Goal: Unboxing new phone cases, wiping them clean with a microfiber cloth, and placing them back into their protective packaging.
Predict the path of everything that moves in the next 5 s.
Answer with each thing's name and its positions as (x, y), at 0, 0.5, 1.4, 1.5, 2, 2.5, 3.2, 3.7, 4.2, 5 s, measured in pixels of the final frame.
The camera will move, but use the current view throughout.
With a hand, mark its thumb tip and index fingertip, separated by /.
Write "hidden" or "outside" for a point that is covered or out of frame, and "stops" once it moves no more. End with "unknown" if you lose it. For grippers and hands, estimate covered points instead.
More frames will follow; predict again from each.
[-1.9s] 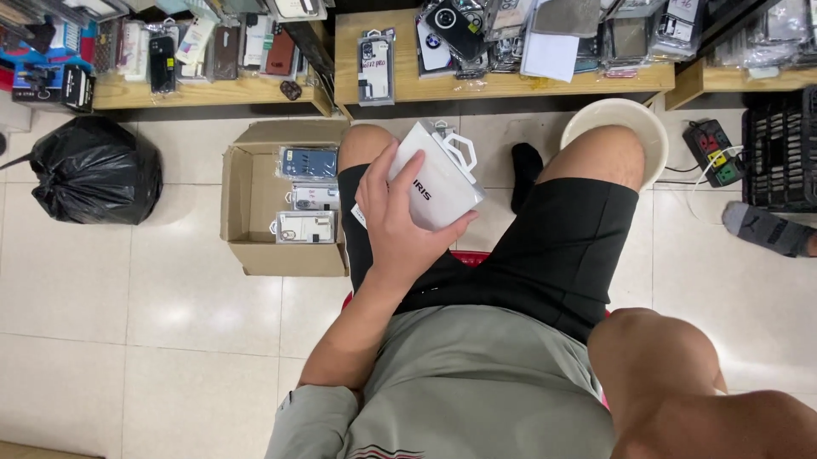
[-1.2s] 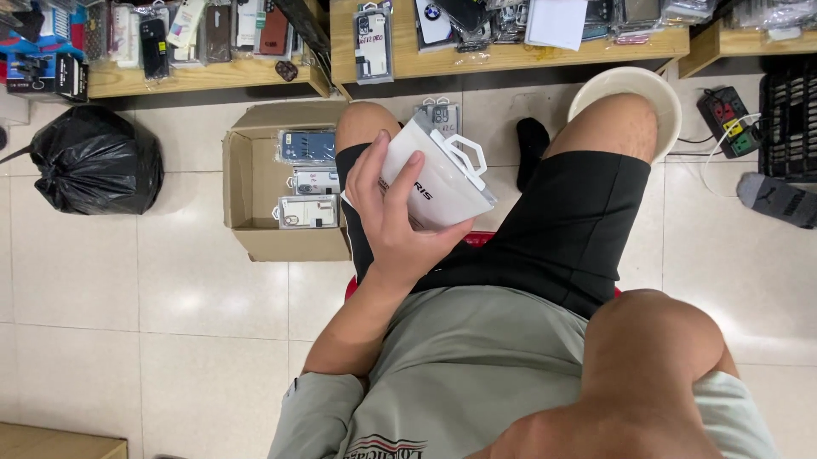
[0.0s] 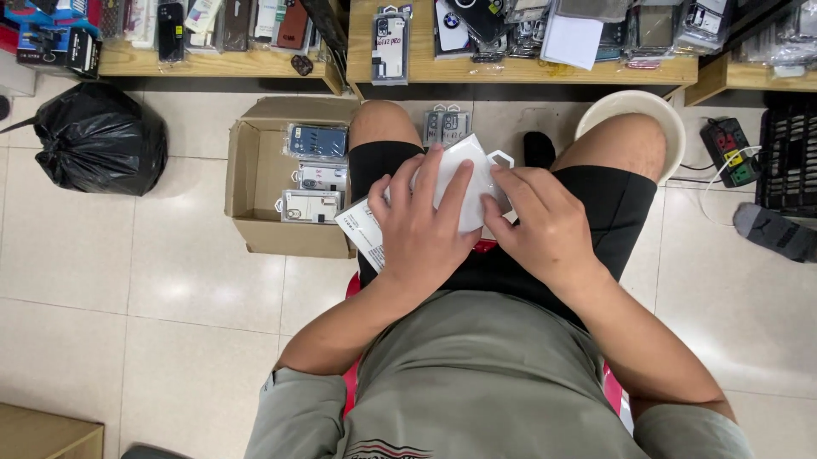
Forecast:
clear plastic packaging box marked Mi 12C: (428, 204) (444, 200) (473, 234) (473, 232) (474, 232) (472, 240) (446, 256) (462, 277) (457, 266) (442, 283)
green-edged phone case in clear tray: hidden hidden hidden hidden hidden hidden hidden (458, 281) (452, 271) (438, 284)
white plastic hang hook: (500, 163) (506, 169) hidden hidden hidden (506, 245) (499, 261) (498, 290) (496, 251) (480, 265)
left hand: (472, 202)/(468, 164) (483, 213)/(476, 161) (491, 275)/(492, 199) (489, 274)/(492, 201) (493, 277)/(491, 198) (480, 282)/(499, 210) (445, 267)/(493, 234) (464, 269)/(470, 260) (477, 226)/(481, 221) (485, 244)/(498, 242)
right hand: (491, 190)/(496, 170) (533, 178)/(534, 165) (518, 232)/(513, 243) (511, 236)/(516, 244) (507, 243)/(499, 233) (512, 242)/(501, 239) (522, 253)/(492, 249) (504, 276)/(490, 255) (504, 261)/(496, 236) (488, 261)/(493, 261)

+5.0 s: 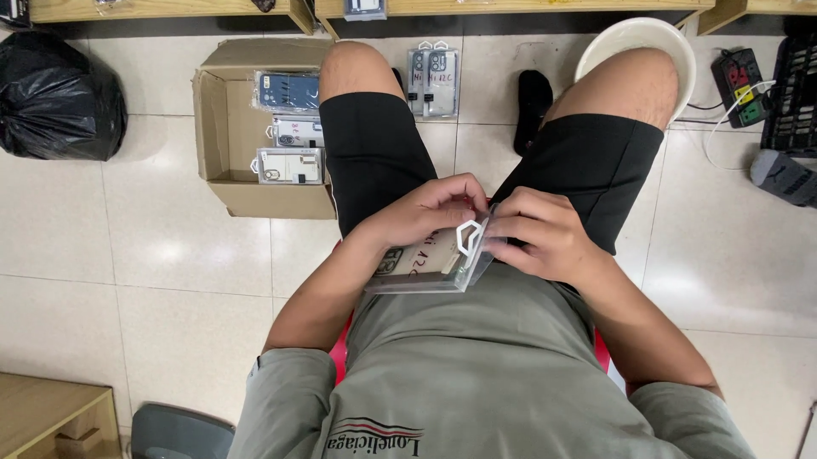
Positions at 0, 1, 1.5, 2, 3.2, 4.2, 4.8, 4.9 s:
clear plastic packaging box marked Mi 12C: (428, 258) (421, 215) (418, 200) (415, 195) (420, 200) (376, 176) (390, 165) (397, 171)
green-edged phone case in clear tray: (424, 259) (414, 215) (411, 201) (409, 196) (416, 200) (488, 153) (567, 121) (568, 120)
white plastic hang hook: (468, 237) (492, 214) (498, 210) (496, 203) (493, 207) (458, 164) (419, 152) (418, 160)
left hand: (475, 213)/(489, 210) (480, 260)/(486, 160) (482, 227)/(494, 159) (483, 221)/(490, 153) (484, 224)/(488, 153) (442, 200)/(435, 119) (429, 200)/(402, 106) (432, 216)/(407, 112)
right hand: (478, 234)/(483, 234) (498, 216)/(497, 215) (489, 211)/(503, 201) (501, 205)/(505, 210) (498, 200)/(499, 196) (558, 150)/(566, 135) (658, 96)/(662, 86) (654, 97)/(657, 87)

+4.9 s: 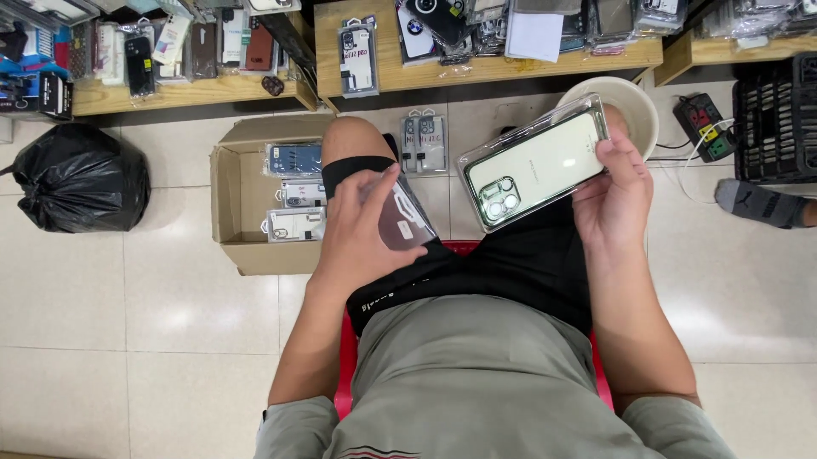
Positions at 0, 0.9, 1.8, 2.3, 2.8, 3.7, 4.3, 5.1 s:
clear plastic packaging box marked Mi 12C: (389, 217) (386, 244) (388, 249) (400, 240) (419, 227) (426, 261) (428, 251) (440, 258)
green-edged phone case in clear tray: (536, 164) (472, 179) (541, 195) (548, 185) (535, 180) (514, 169) (517, 178) (520, 178)
white plastic hang hook: (407, 207) (387, 216) (393, 223) (398, 225) (438, 220) (439, 248) (437, 241) (459, 253)
left hand: (424, 256)/(394, 167) (354, 299)/(421, 179) (375, 309)/(415, 191) (430, 282)/(406, 188) (472, 245)/(418, 190) (439, 245)/(436, 209) (424, 230)/(433, 237) (443, 256)/(453, 268)
right hand: (604, 140)/(605, 132) (552, 209)/(527, 176) (497, 245)/(534, 171) (523, 251)/(521, 143) (552, 233)/(501, 158) (545, 215)/(469, 169) (528, 239)/(471, 180) (548, 230)/(476, 179)

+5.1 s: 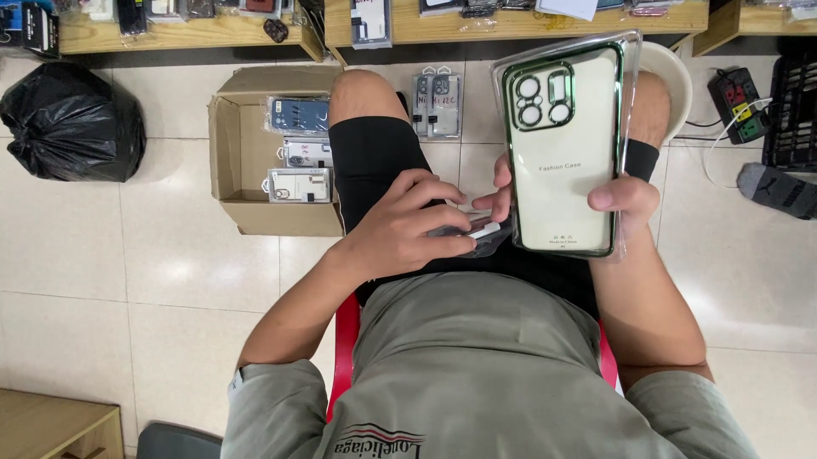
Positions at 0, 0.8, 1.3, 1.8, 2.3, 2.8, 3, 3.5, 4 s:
clear plastic packaging box marked Mi 12C: (462, 233) (446, 222) (457, 225) stops
green-edged phone case in clear tray: (564, 150) (576, 81) (543, 87) (533, 99) (521, 104) (492, 123) (471, 158) (462, 218) (458, 231)
white plastic hang hook: (483, 229) (478, 211) (462, 189) (470, 188) (476, 189) (481, 184) (477, 178) (468, 182) (470, 186)
left hand: (466, 232)/(475, 245) (463, 204)/(457, 209) (454, 187)/(449, 173) (460, 186)/(450, 174) (455, 184)/(451, 173) (456, 185)/(455, 170) (451, 181)/(449, 167) (447, 177)/(442, 167) (449, 180)/(441, 173)
right hand: (590, 212)/(511, 149) (578, 116)/(562, 76) (513, 130)/(509, 120) (508, 140)/(514, 149) (509, 148)/(501, 135) (507, 117)/(509, 86) (489, 137)/(505, 66) (488, 166)/(482, 163) (488, 183)/(484, 188)

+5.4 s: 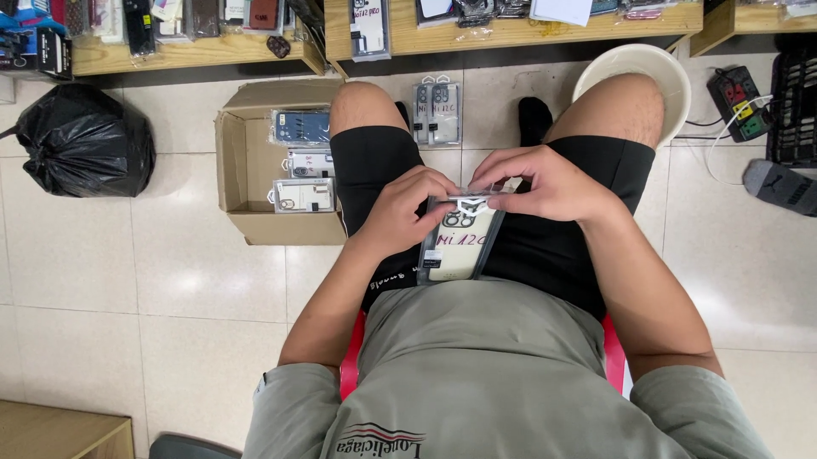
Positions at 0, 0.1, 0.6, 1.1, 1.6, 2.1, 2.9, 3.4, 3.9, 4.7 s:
white plastic hang hook: (471, 207) (471, 207) (468, 203) (464, 190) (466, 177) (472, 199) (474, 217) (473, 227) (472, 222) (469, 212)
left hand: (457, 204)/(444, 203) (460, 205)/(448, 205) (455, 202)/(445, 204) (440, 185)/(432, 185) (432, 176)/(437, 160) (434, 185)/(442, 170) (472, 229)/(470, 207) (470, 235)/(471, 215) (470, 230)/(469, 213) (468, 223)/(459, 205)
right hand: (487, 205)/(477, 195) (483, 207)/(472, 195) (490, 202)/(481, 195) (492, 190)/(487, 179) (493, 187)/(489, 182) (521, 192)/(491, 193) (509, 218)/(487, 211) (478, 235)/(481, 219) (477, 230)/(480, 214) (480, 216)/(487, 210)

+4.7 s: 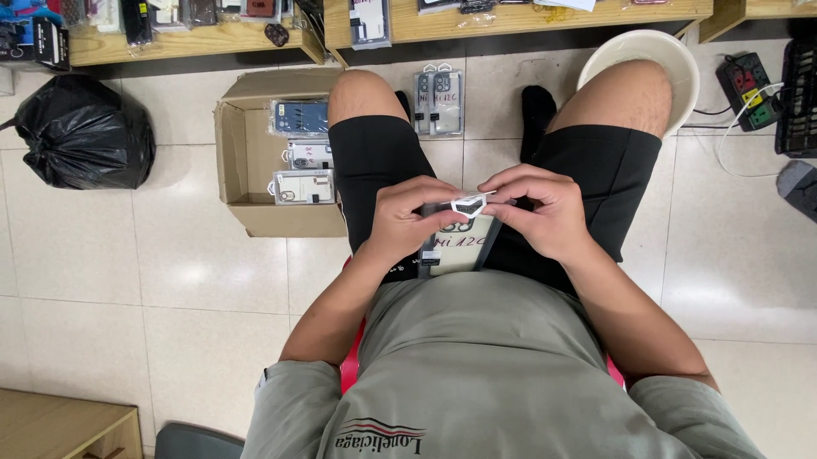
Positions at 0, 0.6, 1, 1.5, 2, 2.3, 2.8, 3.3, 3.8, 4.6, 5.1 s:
clear plastic packaging box marked Mi 12C: (461, 238) (464, 243) (464, 242) (446, 229) (380, 188) (379, 183) (372, 187) (368, 181) stops
green-edged phone case in clear tray: (461, 241) (464, 245) (464, 244) (447, 233) (381, 190) (380, 184) (374, 189) stops
white plastic hang hook: (468, 205) (472, 217) (471, 207) (504, 139) (484, 127) (475, 110) (471, 88) (439, 111) (411, 118) (412, 115) (443, 165)
grey microfiber cloth: hidden hidden hidden hidden hidden hidden outside outside outside (592, 12) (488, 174)
left hand: (467, 216)/(458, 198) (465, 224)/(448, 215) (463, 221)/(447, 218) (430, 191)/(413, 188) (342, 133)/(317, 120) (370, 146)/(333, 117) (432, 202)/(428, 183) (445, 151)/(422, 105) (427, 132)/(413, 114) (430, 138)/(414, 108) (463, 193)/(444, 147)
right hand: (479, 209)/(487, 203) (498, 209)/(488, 204) (493, 196)/(486, 196) (528, 151)/(526, 157) (507, 140)/(500, 149) (498, 123)/(492, 130) (488, 103)/(481, 108) (459, 121)/(457, 128) outside outside (486, 178)/(497, 176)

